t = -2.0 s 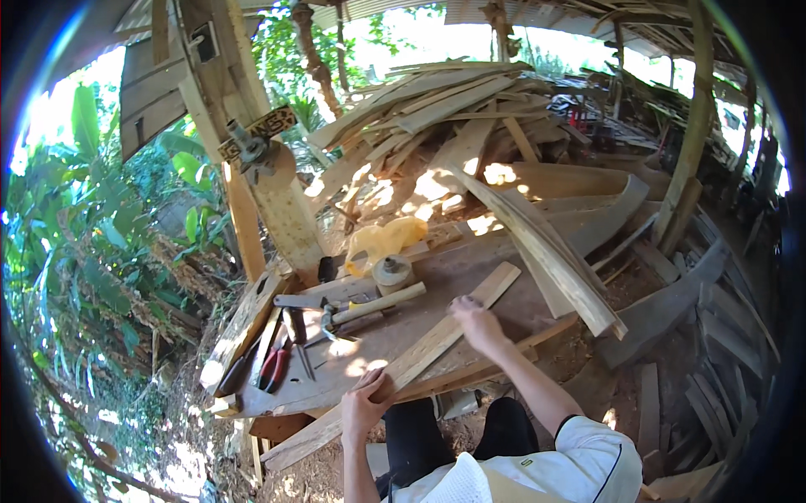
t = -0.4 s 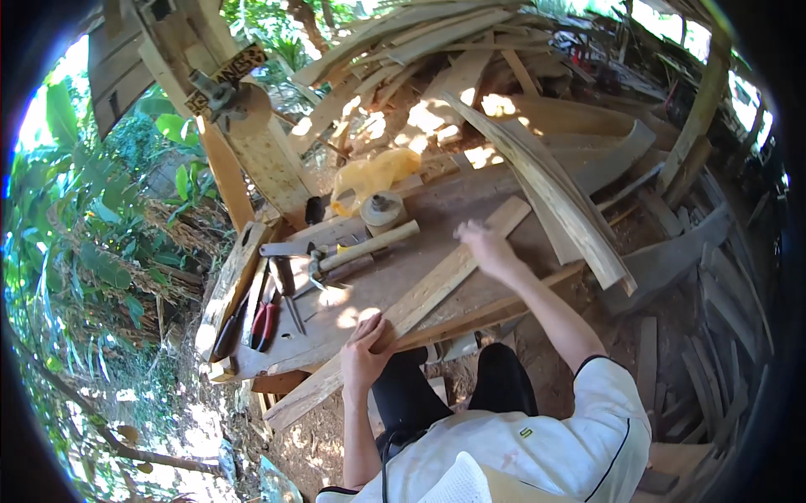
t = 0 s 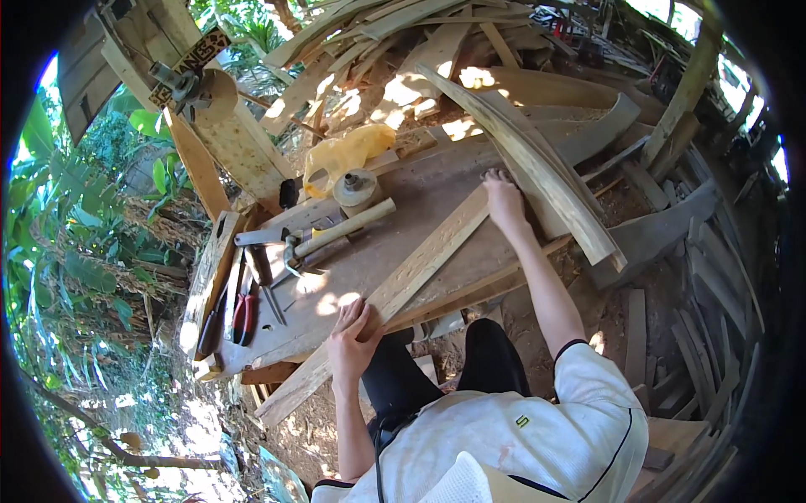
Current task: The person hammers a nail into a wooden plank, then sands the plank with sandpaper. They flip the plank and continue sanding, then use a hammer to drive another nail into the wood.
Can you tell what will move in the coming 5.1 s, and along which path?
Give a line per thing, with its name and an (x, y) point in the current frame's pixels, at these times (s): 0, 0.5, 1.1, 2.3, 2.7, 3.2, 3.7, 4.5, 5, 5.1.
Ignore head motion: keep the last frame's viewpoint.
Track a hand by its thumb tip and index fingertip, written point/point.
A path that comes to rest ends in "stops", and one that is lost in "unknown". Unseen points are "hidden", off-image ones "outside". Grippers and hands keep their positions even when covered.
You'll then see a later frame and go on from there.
long thin wooden plank: (394, 292) (382, 296) (384, 300) (389, 291) (364, 313) (369, 307) (366, 312) (377, 294) (380, 300) (372, 304)
round sandpaper disc: (495, 177) (427, 238) (445, 187) hidden (377, 280) (403, 251) (427, 223) (441, 205) (480, 179) (446, 202)
left hand: (377, 332)/(361, 310) (373, 334)/(355, 314) (284, 403)/(269, 402) (285, 415)/(291, 411) (343, 369)/(319, 354) (358, 354)/(343, 333) stops
right hand: (471, 193)/(466, 190) (430, 248)/(420, 234) (437, 192)/(434, 185) (376, 325)/(362, 315) (372, 299)/(368, 281) (401, 268)/(390, 261) (434, 230)/(428, 228) (435, 215)/(433, 206) (463, 192)/(460, 189) (447, 203)/(444, 197)

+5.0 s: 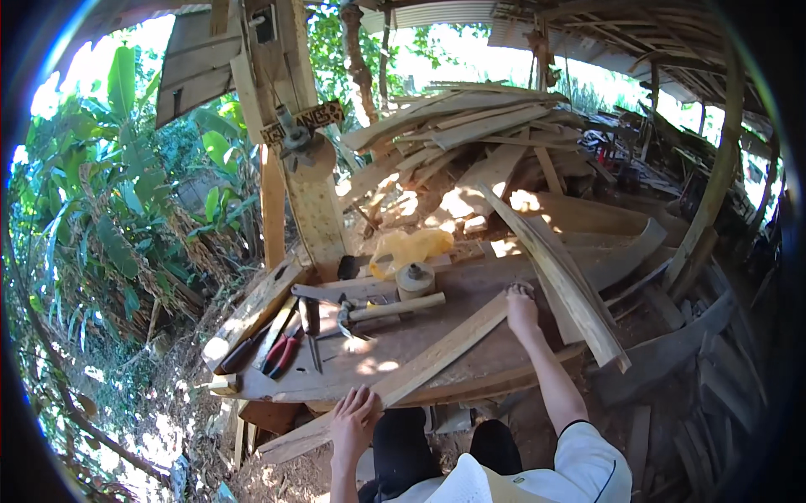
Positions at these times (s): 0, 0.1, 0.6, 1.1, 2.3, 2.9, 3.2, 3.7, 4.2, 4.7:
long thin wooden plank: (412, 376) (404, 377) (404, 374) (406, 374) (401, 365) (398, 366) (398, 375) (412, 376) (413, 369) (420, 368)
round sandpaper disc: (519, 292) (486, 307) (496, 307) (507, 295) (444, 328) (452, 319) (464, 330) (486, 328) (481, 326) (499, 319)
left hand: (376, 417)/(370, 395) (373, 419)/(366, 396) (386, 404)/(384, 386) (384, 404)/(384, 386) (372, 382)/(370, 378) (373, 382)/(371, 377) (383, 394)/(383, 382) (401, 400)/(396, 379) (404, 391)/(402, 376) (399, 389)/(401, 378)
right hand: (502, 301)/(500, 298) (487, 307)/(486, 302) (487, 309)/(490, 302) (492, 305)/(490, 309) (452, 333)/(447, 326) (458, 327)/(452, 321) (467, 334)/(463, 329) (480, 335)/(482, 328) (472, 331)/(471, 324) (489, 322)/(486, 319)

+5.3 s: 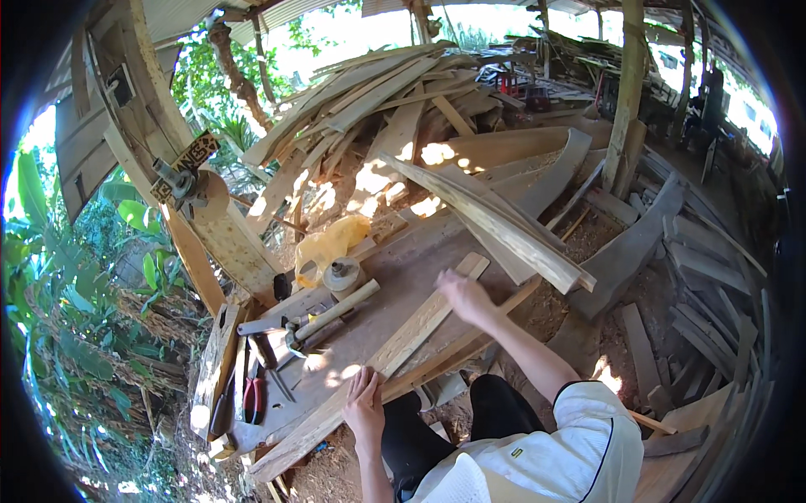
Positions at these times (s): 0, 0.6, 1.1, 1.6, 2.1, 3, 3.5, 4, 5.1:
long thin wooden plank: (385, 361) (384, 365) (389, 355) (393, 353) (389, 354) (390, 354) (391, 352) (416, 338) (434, 364)
round sandpaper disc: (448, 280) (457, 273) (432, 314) (457, 275) (453, 275) (481, 253) (447, 288) (512, 284) (461, 356)
left hand: (379, 386)/(377, 373) (374, 391)/(375, 375) (365, 385)/(369, 368) (370, 379)/(372, 366) (369, 376)/(370, 366) (366, 377)/(368, 365) (364, 376)/(365, 366) (352, 407)/(354, 395) (434, 324)/(431, 304)
right hand: (451, 285)/(445, 279) (457, 283)/(454, 281) (437, 312)/(435, 307) (444, 291)/(440, 284) (448, 289)/(444, 281) (469, 268)/(468, 258) (451, 294)/(445, 284) (520, 283)/(508, 284) (435, 368)/(426, 353)

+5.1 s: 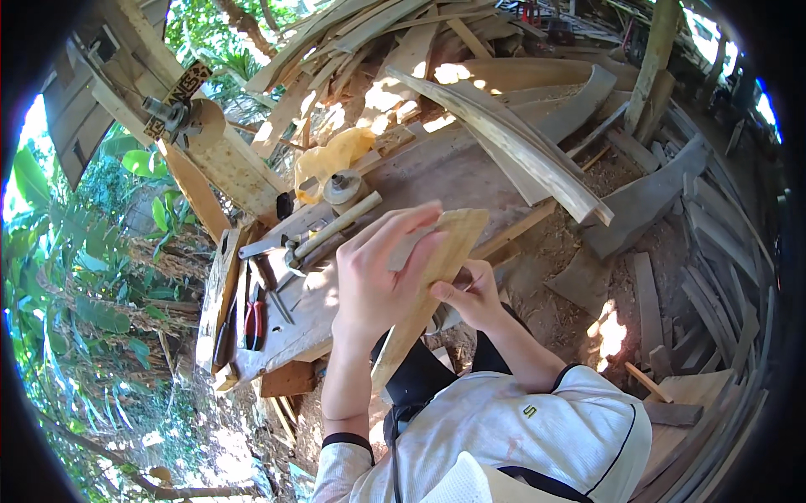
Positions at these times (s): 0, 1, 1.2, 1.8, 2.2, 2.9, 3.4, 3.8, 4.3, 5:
long thin wooden plank: (431, 283) (445, 262) (425, 254) (451, 253) (448, 252) (445, 259) (459, 254) (452, 252) (464, 249) (465, 252)
round sandpaper disc: (462, 277) (462, 282) (471, 237) (460, 228) (459, 231) (454, 235) (463, 231) (460, 236) (463, 225) (461, 230)
left hand: (430, 236)/(427, 211) (452, 265)/(460, 240) (434, 257)/(435, 227) (452, 266)/(452, 242) (452, 259)/(455, 248) (447, 265)/(447, 258) (454, 265)/(454, 252) (449, 260)/(449, 253) (456, 261)/(453, 261) (458, 264)/(456, 265)
right hand: (433, 288)/(424, 271) (448, 292)/(445, 289) (482, 249)/(473, 240) (469, 257)/(450, 230) (470, 254)/(451, 233) (463, 250)/(453, 238) (468, 246)/(461, 242) (464, 249)/(456, 236) (469, 238)/(461, 233) (472, 236)/(466, 238)

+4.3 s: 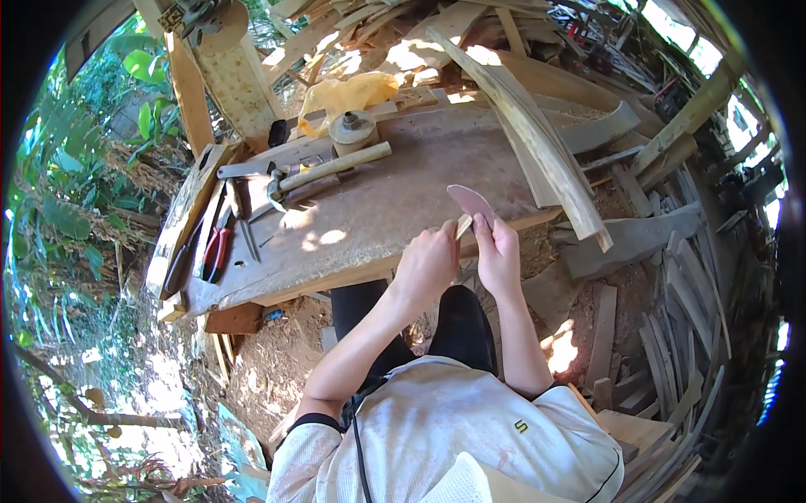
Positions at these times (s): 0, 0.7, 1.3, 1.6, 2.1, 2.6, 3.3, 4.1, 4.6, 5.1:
long thin wooden plank: (462, 228) (463, 231) (469, 231) (466, 233) (467, 234) (450, 247) (408, 298) (467, 286) (402, 227) (373, 231)
round sandpaper disc: (471, 204) (469, 207) (475, 209) (476, 214) (481, 216) (470, 236) (454, 269) (626, 178) (496, 200) (383, 228)
left hand: (451, 238)/(447, 237) (453, 241)/(449, 242) (453, 245)/(451, 243) (455, 247)/(452, 245) (457, 250)/(454, 249) (457, 259)/(462, 263) (443, 292)/(448, 301) (350, 360)/(324, 338) (334, 344)/(304, 334) (260, 328)/(243, 327)
right hand: (475, 219)/(466, 211) (480, 217)/(470, 218) (480, 221)/(470, 216) (481, 223)/(472, 215) (486, 226)/(475, 217) (483, 238)/(468, 232) (446, 277)/(445, 273) (640, 190)/(636, 181) (498, 210)/(492, 194) (388, 238)/(380, 225)

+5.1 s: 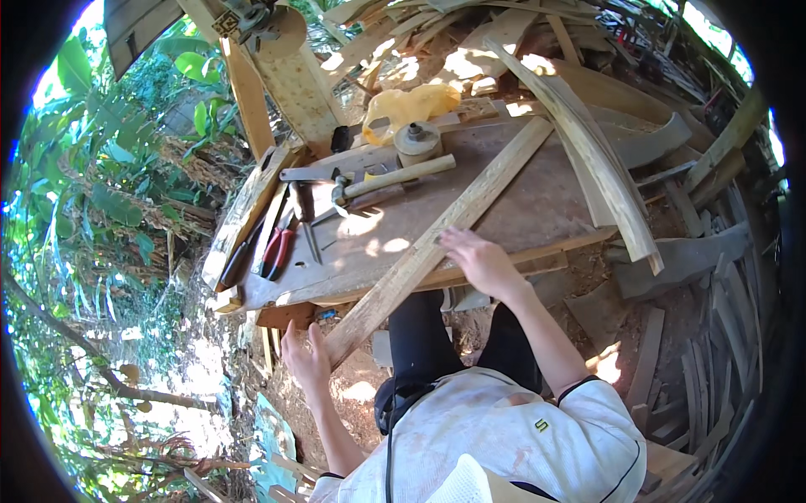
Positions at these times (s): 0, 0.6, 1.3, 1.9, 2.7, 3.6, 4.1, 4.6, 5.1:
long thin wooden plank: (436, 241) (435, 246) (442, 238) (436, 247) (427, 243) (417, 248) (420, 247) (429, 241) (429, 243)
round sandpaper disc: (446, 239) (466, 198) (511, 164) (470, 193) (448, 201) (432, 211) (433, 211) (339, 317) (348, 309)
left hand: (316, 327)/(299, 324) (307, 344)/(322, 350) (304, 341)/(320, 348) (307, 340)/(320, 342) (301, 340)/(316, 357) (299, 343)/(314, 356) (293, 351)/(307, 358) (292, 355)/(306, 360) (290, 361)/(304, 366)
right hand: (450, 249)/(444, 236) (461, 220)/(453, 210) (496, 182)/(491, 174) (473, 202)/(463, 192) (433, 227)/(431, 221) (440, 227)/(430, 216) (435, 223)/(428, 218) (357, 322)/(342, 306) (366, 312)/(355, 295)

